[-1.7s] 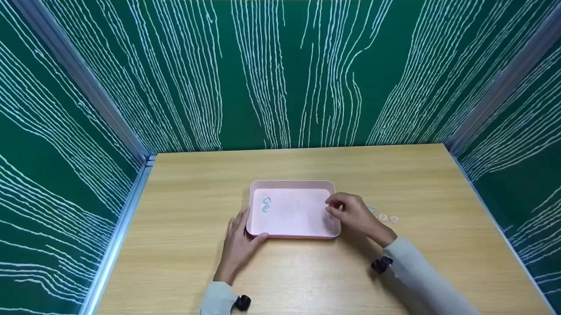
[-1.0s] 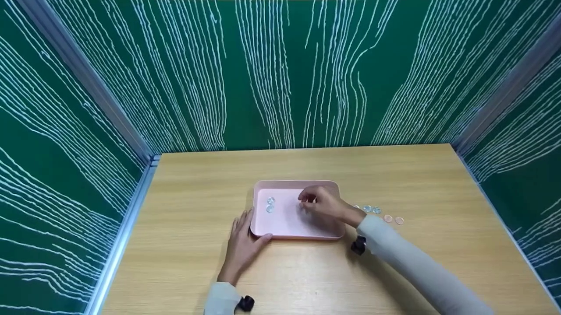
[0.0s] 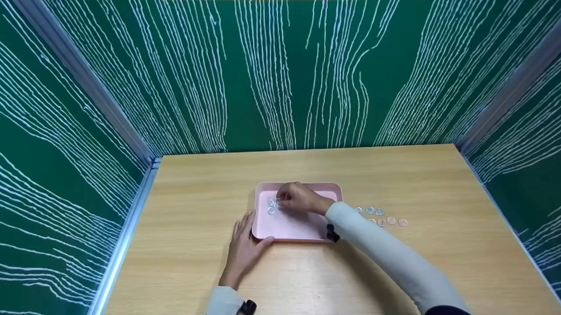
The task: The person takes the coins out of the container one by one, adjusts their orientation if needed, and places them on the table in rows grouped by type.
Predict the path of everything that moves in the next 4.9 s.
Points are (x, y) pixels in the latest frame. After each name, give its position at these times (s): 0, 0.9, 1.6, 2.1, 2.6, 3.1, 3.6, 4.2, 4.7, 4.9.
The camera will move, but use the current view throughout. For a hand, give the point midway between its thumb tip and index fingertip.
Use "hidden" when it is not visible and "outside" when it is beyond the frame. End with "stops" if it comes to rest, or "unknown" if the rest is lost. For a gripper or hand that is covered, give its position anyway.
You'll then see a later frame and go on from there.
silver coin: (273, 203) (272, 204) (274, 207) (274, 209) (277, 211) (278, 212) (288, 207) (316, 202) (350, 202) (367, 203)
right hand: (289, 200) (284, 202) (287, 204) (286, 205) (288, 207) (288, 210) (297, 206) (328, 200) (363, 199) (380, 201)

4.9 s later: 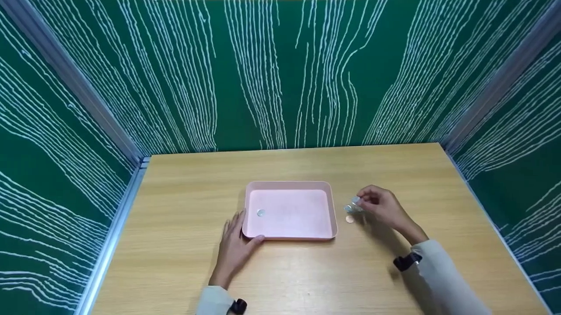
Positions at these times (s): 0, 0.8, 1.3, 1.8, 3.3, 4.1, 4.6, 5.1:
silver coin: (356, 200) (386, 206) (380, 208) stops
right hand: (369, 199) (400, 203) (394, 206) (394, 204) (342, 198) (309, 206) (294, 212) (280, 214)

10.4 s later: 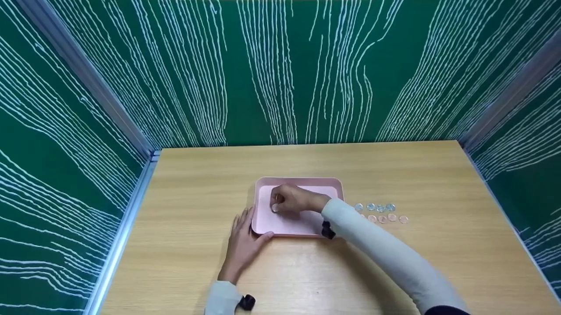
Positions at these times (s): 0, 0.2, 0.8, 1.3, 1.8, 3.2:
silver coin: (274, 207) (280, 207) (309, 201) (343, 195) (377, 196) (403, 209)
right hand: (284, 206) (291, 205) (321, 198) (353, 192) (390, 193) (416, 205)

